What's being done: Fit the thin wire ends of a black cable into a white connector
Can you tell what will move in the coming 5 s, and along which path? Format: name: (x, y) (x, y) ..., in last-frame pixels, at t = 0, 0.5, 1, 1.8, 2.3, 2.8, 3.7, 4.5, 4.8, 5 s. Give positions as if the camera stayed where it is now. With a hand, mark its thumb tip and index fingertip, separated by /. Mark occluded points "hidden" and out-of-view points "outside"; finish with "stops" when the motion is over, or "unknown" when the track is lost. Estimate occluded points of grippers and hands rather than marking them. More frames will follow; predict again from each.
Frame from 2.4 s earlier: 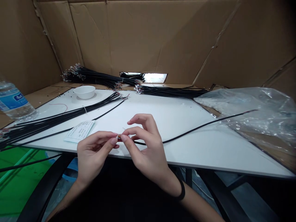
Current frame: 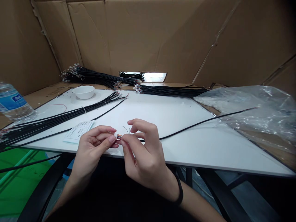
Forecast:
small white connector: (116, 136) (116, 137) (117, 138) (118, 138) (117, 137) (117, 137) (117, 138) (120, 141) (118, 139) (118, 138)
left hand: (116, 135)/(115, 131) (121, 135)/(118, 133) (119, 136)/(117, 135) (121, 135)/(119, 135) (120, 135)/(119, 135) (120, 135)/(119, 134) (121, 135)/(120, 134) (122, 139)/(121, 139) (122, 137)/(119, 132) (121, 137)/(118, 132)
right hand: (129, 141)/(120, 145) (127, 139)/(120, 144) (127, 139)/(121, 143) (126, 139)/(122, 141) (130, 133)/(129, 138) (136, 130)/(132, 130) (127, 135)/(124, 141) (128, 137)/(124, 141) (130, 135)/(126, 140) (130, 137)/(125, 142)

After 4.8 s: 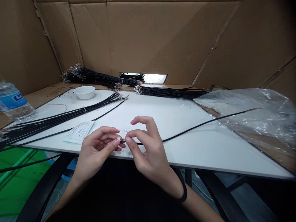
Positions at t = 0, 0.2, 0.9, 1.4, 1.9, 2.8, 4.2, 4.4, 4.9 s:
left hand: (122, 137)/(120, 132) (122, 137)/(119, 132) (121, 136)/(120, 133) (121, 136)/(118, 134) (123, 138)/(121, 140) (123, 137)/(118, 137) (121, 139)/(119, 138) stops
right hand: (131, 136)/(126, 140) (131, 137)/(125, 142) (131, 137)/(125, 144) (130, 137)/(125, 145) (129, 138)/(124, 147) (128, 142)/(124, 141) (127, 141)/(123, 145) stops

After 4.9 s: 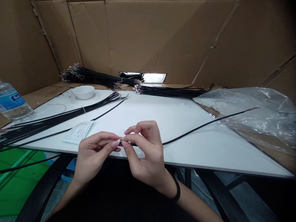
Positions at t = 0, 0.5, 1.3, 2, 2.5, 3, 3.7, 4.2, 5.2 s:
right hand: (127, 141)/(123, 144) (126, 141)/(121, 145) (127, 141)/(121, 143) (124, 142)/(123, 147) (129, 143)/(123, 146) (127, 143)/(122, 147) (127, 144)/(123, 146) (127, 144)/(123, 151) (126, 145)/(125, 150)

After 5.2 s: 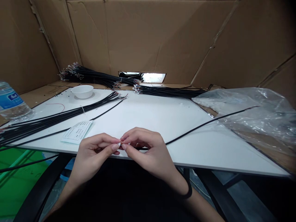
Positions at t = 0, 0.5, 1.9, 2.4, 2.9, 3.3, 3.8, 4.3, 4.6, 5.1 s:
left hand: (121, 142)/(121, 144) (121, 145)/(121, 147) (120, 140)/(120, 141) (119, 141)/(120, 141) (120, 142)/(121, 146) (122, 144)/(122, 148) (121, 143)/(121, 148) (121, 145)/(123, 150) (123, 148)/(123, 154) (121, 145)/(123, 151)
right hand: (125, 145)/(124, 150) (124, 146)/(125, 151) (125, 143)/(124, 147) (126, 141)/(123, 144) (127, 143)/(123, 147) (128, 145)/(122, 149) (127, 144)/(122, 148) (126, 145)/(122, 150) (125, 147)/(122, 153) (127, 147)/(125, 151)

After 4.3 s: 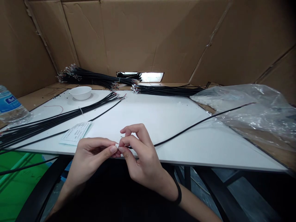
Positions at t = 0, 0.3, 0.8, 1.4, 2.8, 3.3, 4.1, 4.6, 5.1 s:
right hand: (124, 145)/(119, 150) (122, 147)/(119, 153) (125, 147)/(122, 150) (123, 147)/(120, 151) (124, 146)/(122, 149) (124, 146)/(121, 148) (123, 145)/(119, 148) (121, 152)/(120, 149) (127, 146)/(125, 150)

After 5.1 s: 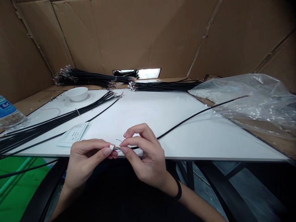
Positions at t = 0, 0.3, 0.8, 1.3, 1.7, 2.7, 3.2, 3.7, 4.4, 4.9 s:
small white connector: (111, 147) (112, 148) (112, 148) (113, 153) (113, 153) (112, 152) (111, 150) (112, 151) (112, 149) (113, 149)
left hand: (114, 146)/(116, 149) (112, 146)/(117, 149) (114, 147)/(116, 151) (116, 154)/(117, 153) (116, 154)/(116, 153) (115, 151)/(114, 151) (113, 150)/(114, 152) stops
right hand: (123, 145)/(120, 149) (122, 156)/(122, 150) (127, 173)/(124, 153) (117, 187)/(120, 158) (125, 153)/(119, 155) (123, 160)/(122, 159) (119, 152)/(118, 156) (118, 151)/(117, 157) (116, 148)/(115, 156) (120, 149)/(118, 153)

